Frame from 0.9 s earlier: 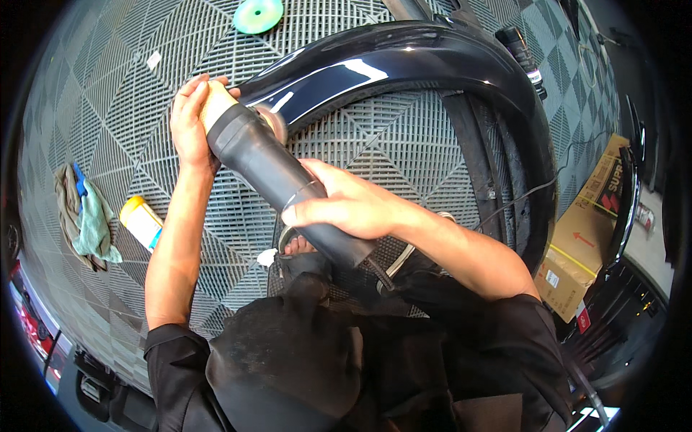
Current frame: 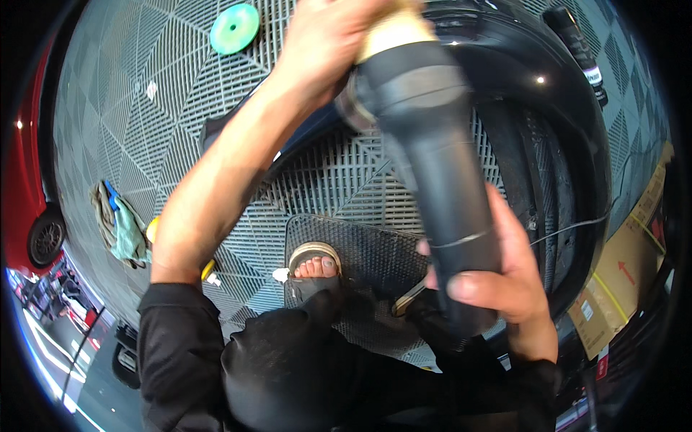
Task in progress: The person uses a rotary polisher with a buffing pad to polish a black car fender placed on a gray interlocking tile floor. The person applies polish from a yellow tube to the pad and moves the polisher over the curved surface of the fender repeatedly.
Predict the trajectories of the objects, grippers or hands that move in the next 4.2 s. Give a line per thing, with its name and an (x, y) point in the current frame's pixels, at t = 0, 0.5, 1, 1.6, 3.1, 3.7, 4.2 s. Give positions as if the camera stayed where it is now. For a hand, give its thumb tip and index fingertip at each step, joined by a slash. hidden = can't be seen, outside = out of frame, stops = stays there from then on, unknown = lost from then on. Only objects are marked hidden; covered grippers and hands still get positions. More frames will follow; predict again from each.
black rotary polisher with buffing pad: (432, 157) (465, 152) (341, 179) (537, 149) (415, 263) (414, 260) (419, 263)
yellow and white polish bottle: (155, 231) (155, 231) (155, 231) (155, 231) (243, 9) outside (203, 33)
left hand: outside outside (308, 26)/(318, 12) (143, 182)/(119, 184) (353, 3)/outside outside (276, 20)/outside
right hand: (454, 285)/(447, 175) (498, 265)/(465, 186) (399, 160)/(313, 214) (581, 173)/(484, 117) (418, 312)/(429, 253) stops

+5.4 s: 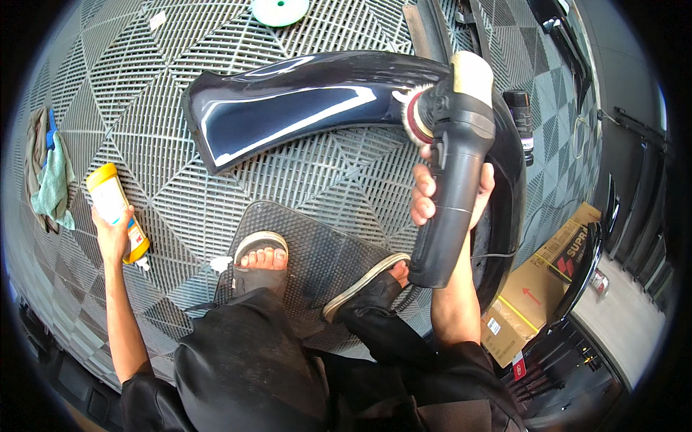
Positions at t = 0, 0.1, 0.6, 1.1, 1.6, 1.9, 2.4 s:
black rotary polisher with buffing pad: (455, 164) (444, 163) (441, 161) (444, 164) (436, 158) (448, 164) (452, 160)
yellow and white polish bottle: (117, 213) (117, 213) (115, 193) stops
left hand: (127, 209)/(98, 202) (126, 207)/(98, 200) (159, 62)/(135, 44) (510, 81)/(493, 66) (503, 70)/(479, 71) (499, 66)/(475, 65) (377, 63)/(370, 30)
right hand: (496, 167)/(424, 146) (485, 165)/(409, 146) (480, 162)/(403, 153) (480, 157)/(414, 160) (468, 173)/(396, 141) (485, 165)/(409, 135) (475, 204)/(435, 171)

